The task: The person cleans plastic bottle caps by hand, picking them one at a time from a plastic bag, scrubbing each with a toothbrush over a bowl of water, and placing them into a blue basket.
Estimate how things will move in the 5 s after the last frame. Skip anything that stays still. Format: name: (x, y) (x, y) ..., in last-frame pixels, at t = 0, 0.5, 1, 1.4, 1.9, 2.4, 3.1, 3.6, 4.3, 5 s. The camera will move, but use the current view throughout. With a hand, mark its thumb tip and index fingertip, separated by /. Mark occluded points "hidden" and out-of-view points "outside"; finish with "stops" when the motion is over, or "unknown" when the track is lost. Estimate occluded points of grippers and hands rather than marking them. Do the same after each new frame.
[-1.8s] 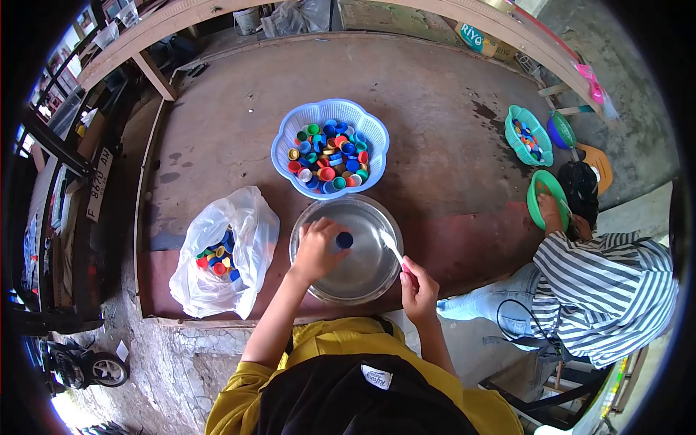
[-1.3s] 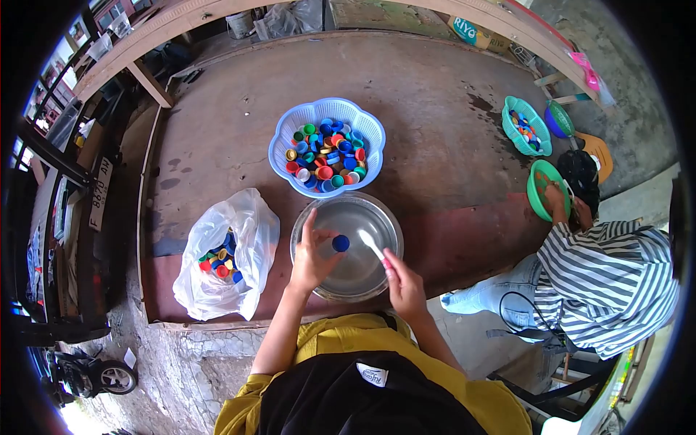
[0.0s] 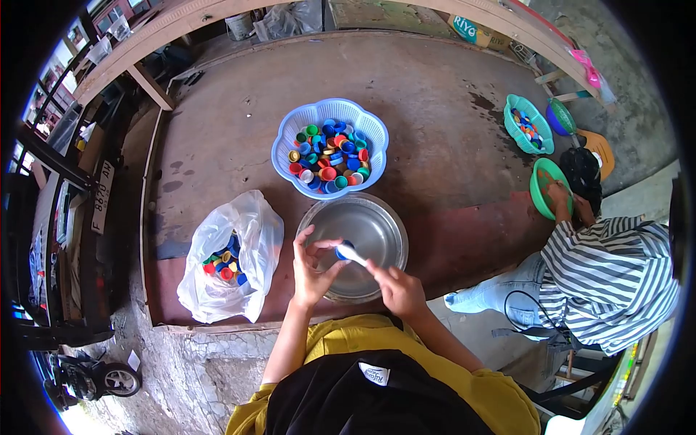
white and pink toothbrush: (360, 260) (357, 264) (371, 261) (365, 257) (371, 258) (377, 249) (361, 252) (364, 261) stops
right hand: (384, 277)/(370, 260) (379, 283)/(364, 265) (378, 277)/(372, 258) (377, 276)/(372, 257) (388, 280)/(377, 259) (389, 271)/(382, 248) (375, 271)/(368, 252) (379, 280)/(374, 261) stops

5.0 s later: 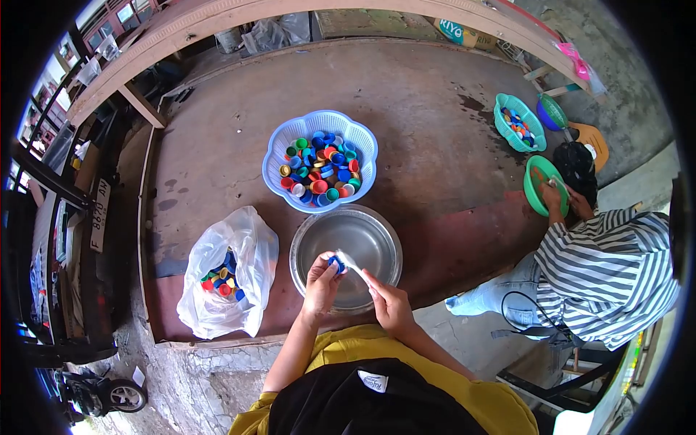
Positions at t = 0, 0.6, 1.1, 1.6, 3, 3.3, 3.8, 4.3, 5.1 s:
white and pink toothbrush: (358, 271) (355, 278) (354, 275) (352, 281) (372, 257) (367, 267) (365, 270) (396, 259) (409, 253)
dark blue bottle cap: (336, 264) (332, 265) (339, 273) (337, 263) (338, 268) (338, 266) (344, 262) (342, 265) (362, 265)
left hand: (334, 263)/(334, 253) (330, 263)/(332, 255) (336, 267)/(340, 258) (334, 266)/(335, 260) (334, 265)/(338, 265) (334, 264)/(334, 263) (336, 266)/(341, 249) (337, 268)/(338, 256) (346, 264)/(361, 256)
right hand: (373, 290)/(365, 270) (375, 297)/(363, 278) (374, 290)/(364, 271) (377, 294)/(364, 275) (385, 272)/(374, 253) (382, 285)/(370, 263) (380, 290)/(371, 269) (398, 274)/(398, 251) (417, 270)/(414, 247)

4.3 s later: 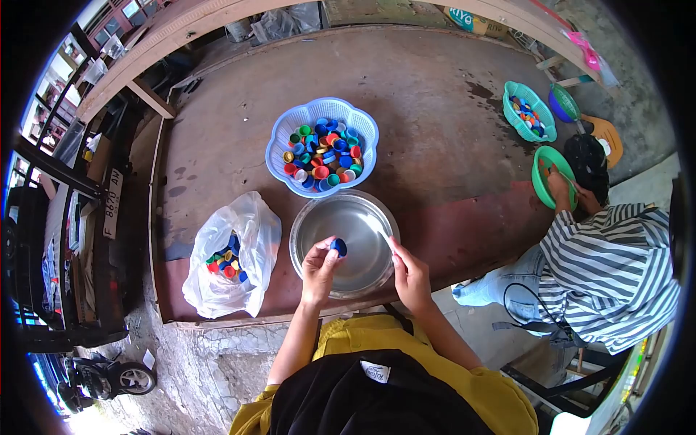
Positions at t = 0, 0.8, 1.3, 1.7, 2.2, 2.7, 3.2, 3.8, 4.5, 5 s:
white and pink toothbrush: (389, 244) (401, 237) (397, 238) (384, 261) (380, 250) (385, 236) (385, 232) (384, 240) (375, 245) (375, 242)
dark blue bottle cap: (338, 248) (357, 249) (357, 249) (361, 249) (361, 241) (357, 241) (353, 235) (353, 231) (353, 236) (349, 237)
left hand: (332, 251)/(334, 239) (340, 247)/(356, 239) (344, 250)/(353, 239) (344, 246)/(359, 238) (341, 238)/(362, 237) (336, 234)/(359, 233) (334, 234)/(350, 227) (357, 240)/(339, 220) (352, 247)/(346, 231) (349, 244)/(336, 225)
right hand: (392, 259)/(391, 235) (410, 255)/(405, 231) (407, 261)/(398, 240) (407, 262)/(396, 247) (405, 259)/(389, 248) (407, 247)/(390, 233) (405, 247)/(388, 228) (398, 252)/(384, 234) (391, 259)/(378, 245) (395, 257)/(380, 239)

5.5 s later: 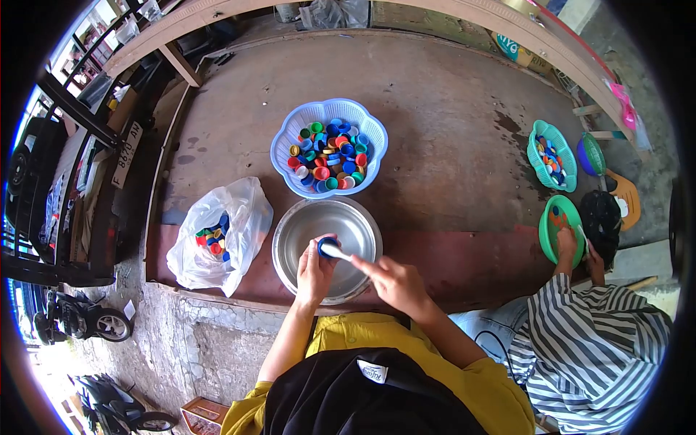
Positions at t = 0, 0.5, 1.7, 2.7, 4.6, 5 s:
white and pink toothbrush: (348, 258) (345, 260) (361, 252) (343, 276) hidden (397, 278)
dark blue bottle cap: (327, 247) (328, 251) (329, 270) hidden hidden hidden
left hand: (309, 242)/(331, 236) (312, 232)/(333, 241) (349, 256)/(332, 284) (235, 263)/(233, 256) (328, 262)/(327, 233) (332, 261)/(331, 233)
right hand: (375, 273)/(353, 256) (380, 269)/(356, 257) (388, 259)/(368, 251) (356, 293)/(347, 275) unknown

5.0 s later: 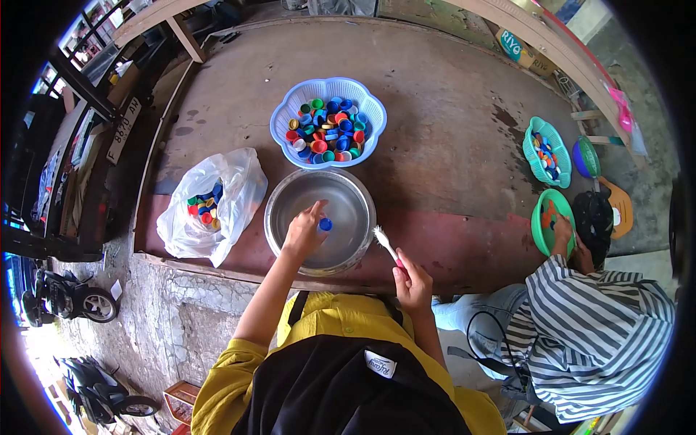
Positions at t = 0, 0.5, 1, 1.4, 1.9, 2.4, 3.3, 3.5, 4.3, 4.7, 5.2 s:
white and pink toothbrush: (390, 249) (389, 246) (388, 248) (387, 250) (384, 250) (381, 253) (350, 240) (339, 243) (343, 244) (363, 231) (354, 215)
bright blue bottle cap: (325, 225) (325, 223) (326, 213) (322, 186) (338, 203) (321, 219) (328, 233) (326, 230) (326, 227) (324, 227) (325, 219)
left hand: (324, 232)/(326, 204) (327, 231)/(327, 211) (329, 225)/(325, 206) (326, 199)/(322, 176) (341, 215)/(338, 187) (321, 227)/(329, 196) (334, 245)/(309, 199) (331, 245)/(305, 198) (332, 241)/(305, 198) (328, 239)/(304, 195) (321, 225)/(310, 194)
right hand: (396, 269)/(399, 251) (394, 265)/(397, 245) (394, 267)/(397, 247) (393, 269)/(396, 249) (390, 270)/(392, 249) (388, 271)/(390, 251) (367, 258)/(355, 235) (361, 261)/(347, 241) (367, 264)/(352, 244) (373, 253)/(368, 229) (366, 237)/(362, 216)

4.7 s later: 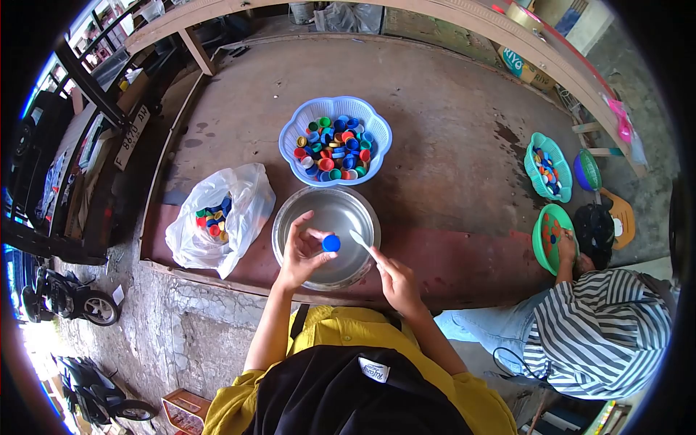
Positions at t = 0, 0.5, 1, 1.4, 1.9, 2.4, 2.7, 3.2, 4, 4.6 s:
white and pink toothbrush: (368, 248) (360, 233) (359, 233) (349, 244) (353, 238) (351, 242) (353, 235) (360, 236) (352, 245) (361, 237)
bright blue bottle cap: (331, 244) (332, 236) (331, 230) (335, 227) (333, 229) (330, 230) (330, 233) (325, 228) (328, 235) (331, 238)
left hand: (335, 256)/(312, 212) (328, 241)/(317, 212) (325, 234)/(317, 208) (328, 234)/(321, 208) (328, 235)/(328, 216) (331, 238)/(320, 215) (329, 239)/(314, 213) (320, 232)/(313, 209) (334, 242)/(311, 205) (334, 248)/(309, 204)
right hand: (378, 269)/(372, 247) (371, 254)/(367, 234) (369, 258)/(365, 232) (364, 265)/(355, 243) (370, 260)/(361, 239) (371, 261)/(358, 239) (370, 257)/(362, 232) (370, 256)/(366, 233) (375, 260)/(362, 239) (377, 256)/(365, 234)

